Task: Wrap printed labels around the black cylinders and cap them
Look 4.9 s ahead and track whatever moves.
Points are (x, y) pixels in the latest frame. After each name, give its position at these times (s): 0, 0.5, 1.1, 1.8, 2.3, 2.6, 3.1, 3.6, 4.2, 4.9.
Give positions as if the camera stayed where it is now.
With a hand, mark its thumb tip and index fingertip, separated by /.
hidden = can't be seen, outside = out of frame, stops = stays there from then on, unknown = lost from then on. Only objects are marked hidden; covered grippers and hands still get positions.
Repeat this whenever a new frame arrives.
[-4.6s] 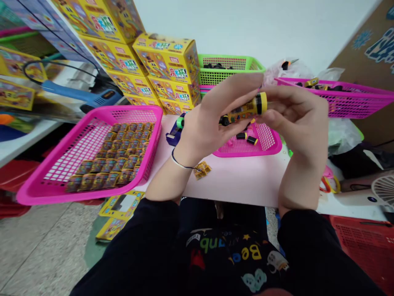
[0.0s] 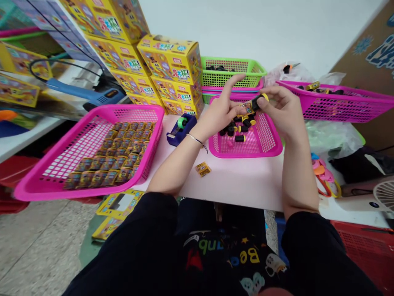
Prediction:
black cylinder with yellow cap: (257, 103) (246, 107) (241, 97) (238, 110) (235, 117) (239, 117) (232, 122) (212, 137) (220, 140) (217, 140)
yellow printed label sleeve: (247, 108) (243, 108) (239, 98) (236, 113) hidden hidden hidden hidden (214, 140) (212, 140)
left hand: (246, 108)/(243, 78) (249, 115)/(242, 74) (246, 101)/(224, 51) (246, 117)/(245, 85) (252, 126)/(255, 89) (255, 121)/(250, 73) (243, 128)/(240, 85) unknown
right hand: (254, 100)/(255, 92) (247, 113)/(246, 97) (239, 113)/(241, 89) (230, 123)/(223, 105) (227, 130)/(218, 120) (233, 134)/(234, 121) (227, 134)/(224, 127) (213, 152)/(207, 137) (220, 136)/(222, 137) (221, 133)/(218, 136)

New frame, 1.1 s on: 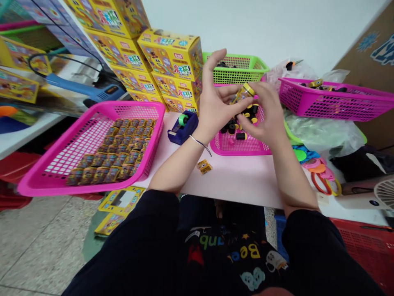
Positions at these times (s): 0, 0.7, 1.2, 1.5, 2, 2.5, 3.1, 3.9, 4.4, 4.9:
black cylinder with yellow cap: (244, 94) (240, 107) (238, 115) (242, 115) (234, 119) (214, 134) (222, 138) (219, 137) (222, 143) (207, 148)
yellow printed label sleeve: (242, 95) (238, 110) hidden hidden hidden hidden (216, 138) (214, 138) hidden hidden
left hand: (248, 98)/(227, 46) (248, 114)/(247, 82) (254, 124)/(257, 86) (257, 118)/(253, 69) (245, 126)/(243, 82) unknown
right hand: (241, 111)/(243, 85) (232, 120)/(225, 102) (229, 128)/(220, 118) (235, 132)/(236, 119) (229, 131)/(226, 124) (215, 149)/(210, 134) (222, 133)/(224, 134) (224, 130)/(220, 133) (224, 136)/(217, 135) (218, 135)/(216, 133)

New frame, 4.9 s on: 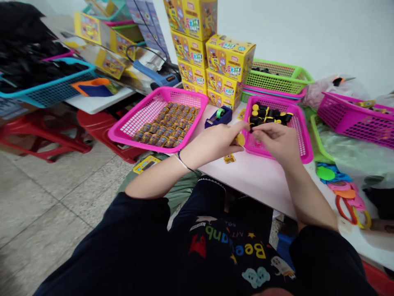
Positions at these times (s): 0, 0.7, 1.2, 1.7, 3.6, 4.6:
black cylinder with yellow cap: (239, 140) (177, 115) hidden hidden hidden hidden
black cylinder with yellow cap: hidden hidden (279, 117) (281, 121) (307, 112) (305, 134)
yellow printed label sleeve: (230, 159) (230, 159) (229, 158) (230, 159) hidden (298, 108)
left hand: (236, 146)/(243, 132) (183, 121)/(182, 113) (223, 163)/(226, 165) (225, 158)/(225, 157) unknown
right hand: (254, 130)/(252, 128) (266, 135)/(265, 134) (273, 125)/(277, 111) (278, 128)/(279, 119) (306, 109)/(307, 101) (291, 110)/(293, 109)

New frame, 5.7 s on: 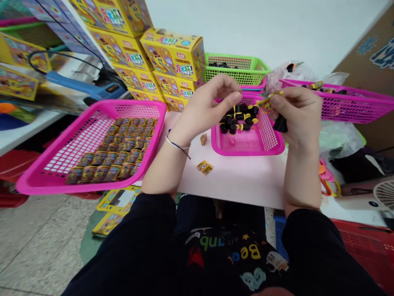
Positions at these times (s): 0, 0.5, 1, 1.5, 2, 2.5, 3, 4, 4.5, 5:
black cylinder with yellow cap: (281, 123) (263, 131) (260, 132) (288, 113) (278, 111) (249, 111) (242, 103) (231, 121) (240, 119) (229, 134)
yellow printed label sleeve: (268, 101) (248, 119) (239, 104) (257, 123) (260, 115) (245, 111) (241, 103) (230, 131) (237, 126) (168, 131)
left hand: (246, 99)/(243, 93) (249, 117)/(238, 119) (252, 109)/(247, 89) (246, 119)/(269, 85) (256, 110)/(261, 75) (257, 115)/(255, 68) (254, 112)/(249, 58) (252, 125)/(260, 89) (255, 127)/(248, 72) (245, 148)/(246, 95)
right hand: (266, 98)/(269, 95) (243, 110)/(252, 110) (245, 106)/(251, 108) (295, 90)/(296, 79) (277, 95)/(304, 79) (250, 122)/(263, 90) (252, 112)/(251, 92) (229, 131)/(227, 110) (235, 132)/(232, 119) (218, 148)/(218, 135)

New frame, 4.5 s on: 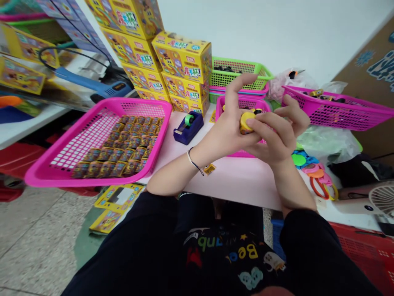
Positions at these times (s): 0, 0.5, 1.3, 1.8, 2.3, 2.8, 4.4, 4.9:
black cylinder with yellow cap: (247, 123) (236, 136) (120, 131) hidden hidden hidden hidden hidden
yellow printed label sleeve: (244, 129) (176, 131) (120, 132) hidden hidden hidden hidden hidden
black cylinder with yellow cap: hidden hidden hidden (252, 113) (255, 100) (268, 101) (279, 97) (281, 99)
yellow printed label sleeve: (209, 169) (209, 169) (209, 169) (210, 169) (212, 166) (212, 169) (246, 107) (254, 110)
left hand: (261, 131)/(257, 81) (251, 150)/(255, 101) (142, 139)/(133, 135) (207, 169)/(206, 167) (212, 172)/(212, 172) (209, 170)/(212, 171) (251, 110)/(250, 106) (258, 117)/(254, 111)
right hand: (241, 134)/(241, 122) (224, 149)/(225, 136) unknown

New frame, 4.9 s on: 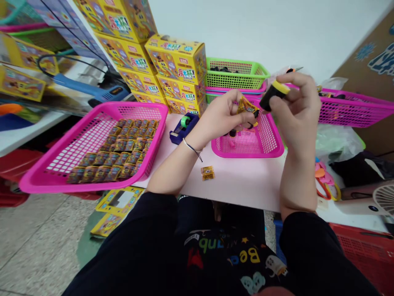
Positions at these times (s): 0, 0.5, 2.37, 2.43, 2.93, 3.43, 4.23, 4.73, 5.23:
black cylinder with yellow cap: (274, 96) (281, 104) (246, 101) (244, 100) (237, 111) (240, 113) (122, 127) hidden hidden
yellow printed label sleeve: (247, 109) (248, 109) (240, 105) (239, 105) (237, 117) (239, 120) (129, 126) hidden hidden
left hand: (252, 116)/(248, 110) (248, 95)/(250, 108) (249, 106)/(229, 37) (250, 105)/(225, 35) (247, 120)/(246, 79) (249, 120)/(243, 75) (140, 138)/(134, 131) unknown
right hand: (272, 93)/(277, 83) (253, 106)/(269, 101) (259, 99)/(247, 89) (254, 103)/(245, 93) (234, 125)/(228, 105) (227, 126)/(226, 112) (247, 116)/(246, 100) (245, 129)/(248, 123) (246, 126)/(246, 121)

